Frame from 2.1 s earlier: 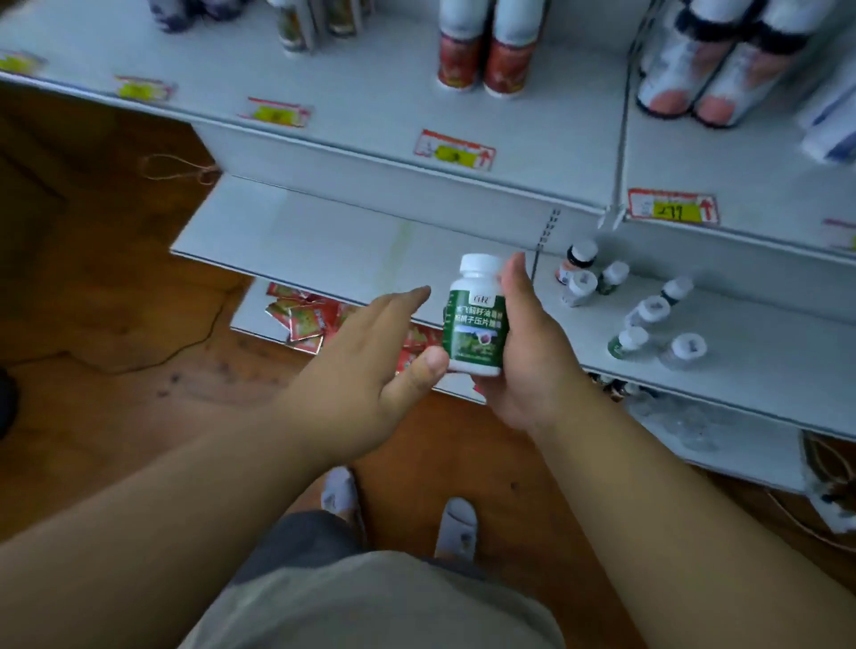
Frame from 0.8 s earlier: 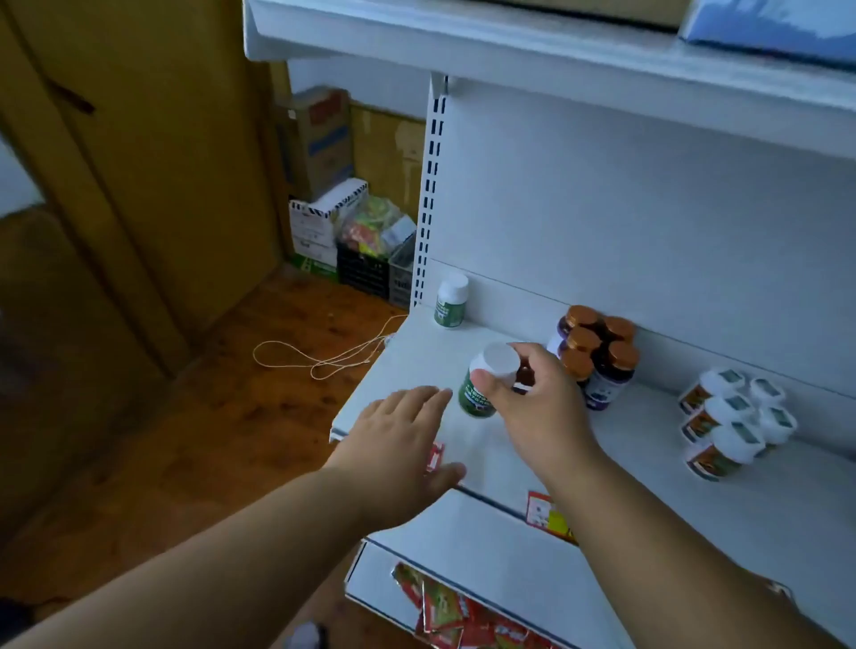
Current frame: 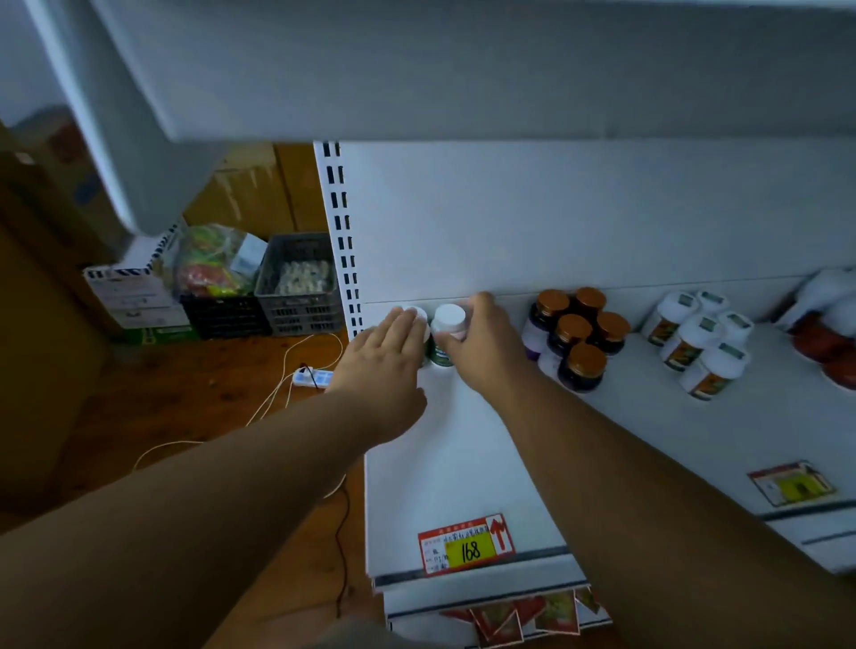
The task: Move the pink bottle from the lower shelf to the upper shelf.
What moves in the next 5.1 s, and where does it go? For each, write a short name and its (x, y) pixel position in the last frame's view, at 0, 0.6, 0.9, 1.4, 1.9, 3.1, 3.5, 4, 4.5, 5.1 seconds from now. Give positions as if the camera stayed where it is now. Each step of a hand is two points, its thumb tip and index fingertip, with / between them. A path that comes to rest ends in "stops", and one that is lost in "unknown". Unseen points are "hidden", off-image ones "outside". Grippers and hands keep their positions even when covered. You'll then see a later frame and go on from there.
green-label bottle with white cap: outside outside outside outside outside outside outside outside (691, 542) (424, 380)
left hand: (428, 378)/(422, 306) (764, 647)/(760, 558) outside outside outside outside outside outside (702, 608)/(574, 527) (443, 431)/(398, 372)
right hand: (435, 336)/(459, 313) (830, 521)/(852, 482) outside outside outside outside outside outside (646, 512)/(602, 463) (419, 375)/(430, 358)

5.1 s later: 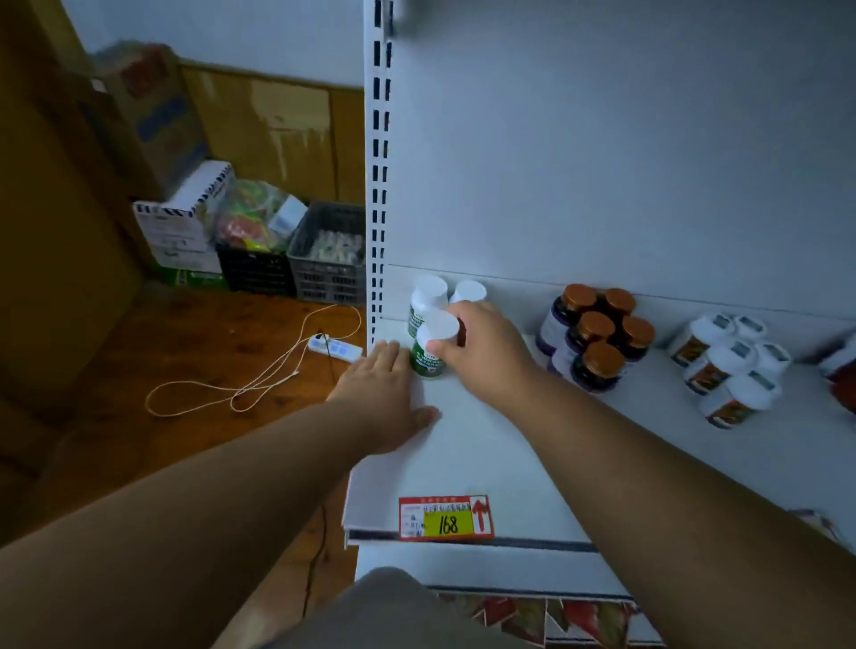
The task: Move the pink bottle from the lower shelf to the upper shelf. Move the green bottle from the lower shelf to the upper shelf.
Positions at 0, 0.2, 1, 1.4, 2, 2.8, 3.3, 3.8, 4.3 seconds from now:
green-label bottle with white cap: (432, 344) (423, 333) (486, 386) hidden hidden hidden hidden hidden hidden
white bottle with gold-trimmed label: (805, 518) (805, 518) (805, 518) (805, 518) (805, 518) (805, 518) (828, 550) outside outside
left hand: (441, 402)/(409, 337) (437, 395)/(406, 333) outside/(760, 559) outside outside (855, 596)/(833, 551) (849, 588)/(828, 544) outside outside
right hand: (429, 342)/(442, 328) (428, 333)/(439, 311) (843, 617)/outside outside outside (841, 557)/(850, 543) (850, 547)/outside outside outside

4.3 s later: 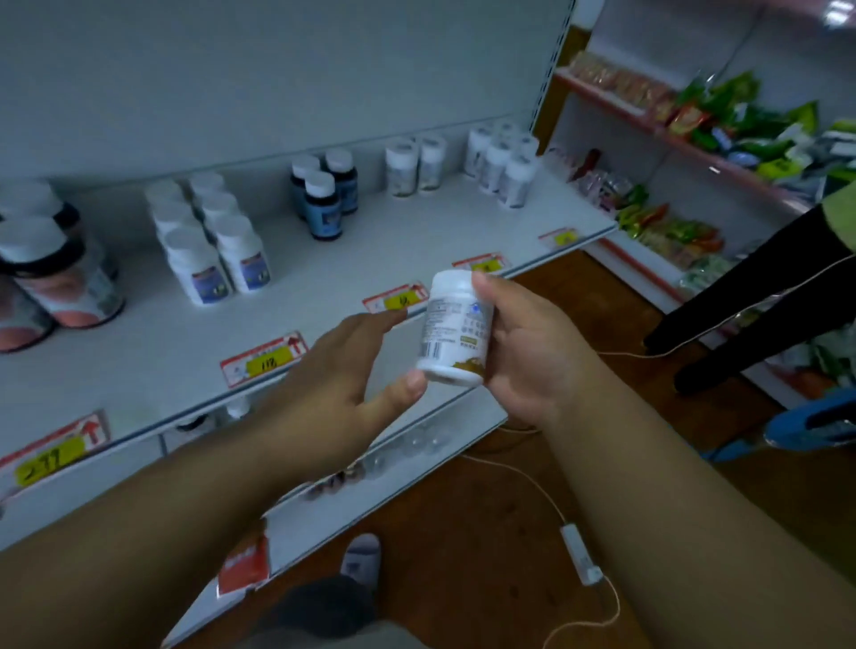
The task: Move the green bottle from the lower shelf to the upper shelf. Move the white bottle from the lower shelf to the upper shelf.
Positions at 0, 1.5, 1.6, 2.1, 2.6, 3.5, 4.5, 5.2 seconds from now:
white bottle with gold-trimmed label: (456, 328) (419, 175) stops
dark bottle with pink label: (191, 426) (191, 426) (191, 426) (191, 426) (191, 426) (199, 408) outside (140, 345)
left hand: (425, 372)/(411, 298) (442, 209)/(397, 183) (444, 211)/(402, 183) (384, 320)/(334, 289) (296, 511)/(229, 467) (194, 460)/(160, 442) outside (17, 446)/outside
right hand: (468, 274)/(442, 281) (431, 186)/(432, 155) (438, 187)/(441, 155) (384, 287)/(373, 256) (310, 481)/(289, 437) (177, 418)/(186, 383) outside outside

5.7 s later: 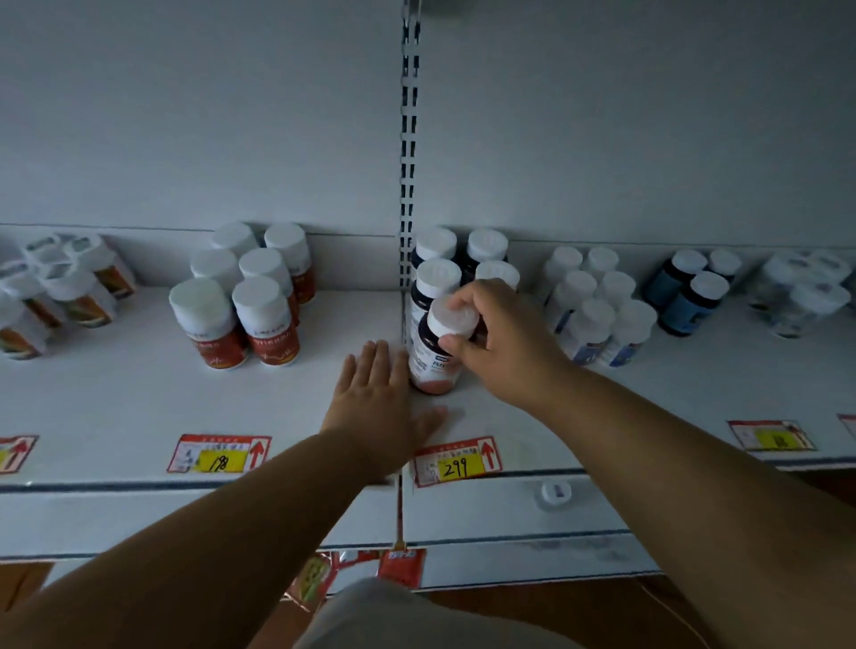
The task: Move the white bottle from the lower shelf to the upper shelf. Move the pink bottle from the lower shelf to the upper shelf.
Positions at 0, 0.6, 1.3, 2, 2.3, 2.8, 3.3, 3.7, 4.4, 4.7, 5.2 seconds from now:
dark bottle with pink label: (440, 345) (463, 338) stops
white bottle with gold-trimmed label: (554, 494) (554, 494) (554, 494) (551, 498) (620, 581) outside outside outside (815, 311) (828, 308) (829, 304)
left hand: (446, 403)/(401, 339) (462, 459)/(415, 387) (565, 619)/(551, 546) (534, 532)/(527, 488) (634, 620)/(596, 552) outside outside outside outside outside outside/(854, 446)
right hand: (441, 340)/(453, 307) (474, 401)/(487, 360) (595, 599)/(604, 574) (542, 494)/(562, 481) (640, 562)/(626, 549) outside outside outside (855, 318)/outside outside outside

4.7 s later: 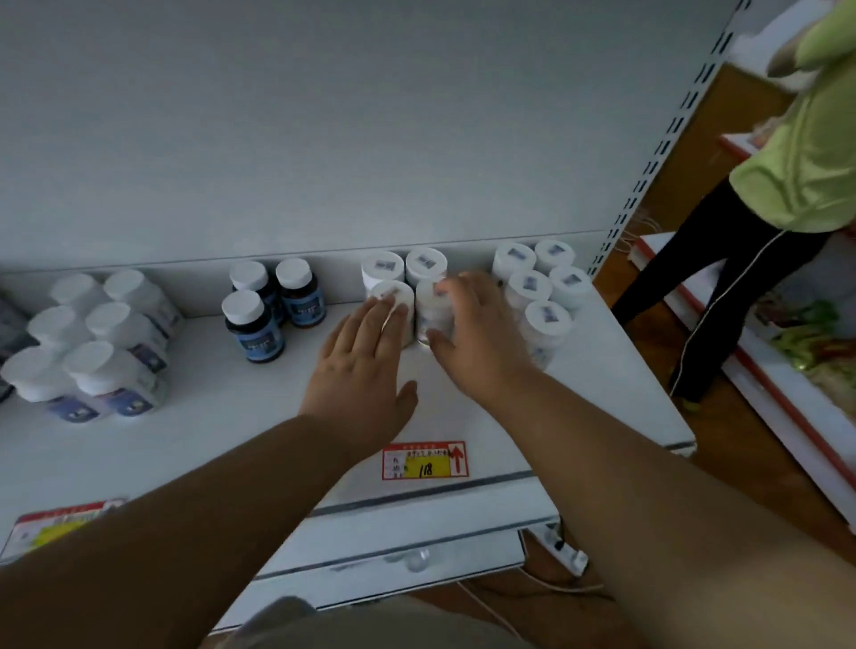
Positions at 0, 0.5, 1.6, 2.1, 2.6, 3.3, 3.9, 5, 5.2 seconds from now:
white bottle with gold-trimmed label: hidden hidden (225, 503) outside outside (437, 516) (394, 354) (271, 494) hidden
left hand: (413, 383)/(396, 305) (288, 599)/(230, 516) (211, 552)/(184, 522) outside/(87, 648) outside (431, 605)/(373, 466) (405, 405)/(374, 345) outside outside/(4, 635)
right hand: (432, 333)/(440, 292) (282, 510)/(290, 450) (221, 513)/(229, 480) (160, 641)/(159, 612) outside (415, 492)/(440, 439) (396, 375)/(397, 336) outside outside/(115, 608)

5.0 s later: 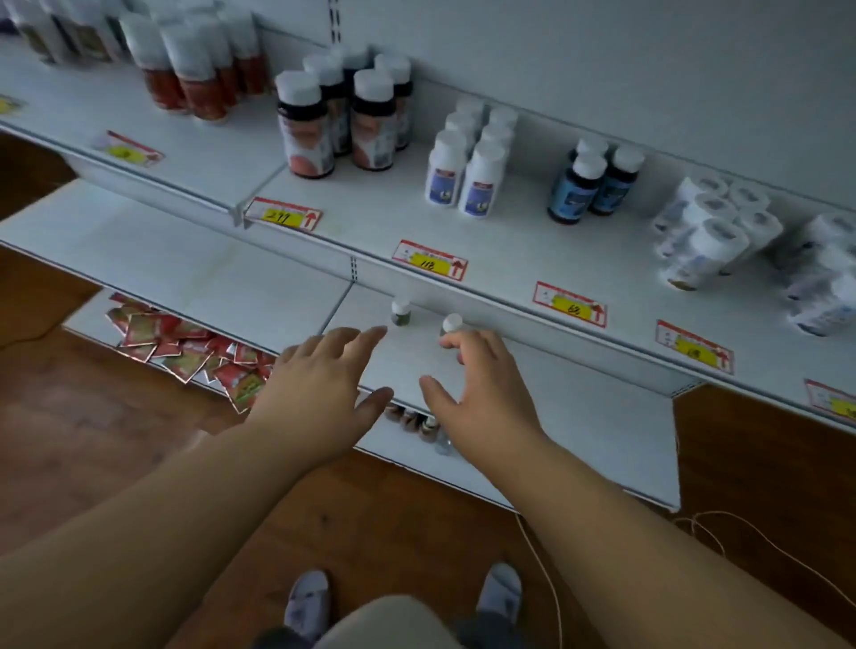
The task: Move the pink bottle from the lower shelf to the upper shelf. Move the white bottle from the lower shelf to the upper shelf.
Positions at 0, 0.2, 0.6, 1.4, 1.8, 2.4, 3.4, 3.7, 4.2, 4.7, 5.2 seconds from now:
green-label bottle with white cap: (400, 312) (400, 312) (400, 312) (300, 381) outside outside outside outside outside outside hidden
left hand: (392, 386)/(380, 321) (365, 362)/(355, 311) (374, 352)/(363, 321) (261, 390)/(259, 377) outside outside outside outside outside outside outside
right hand: (422, 372)/(437, 332) (392, 360)/(408, 337) (393, 335)/(403, 313) (301, 357)/(294, 351) outside outside outside outside outside outside outside

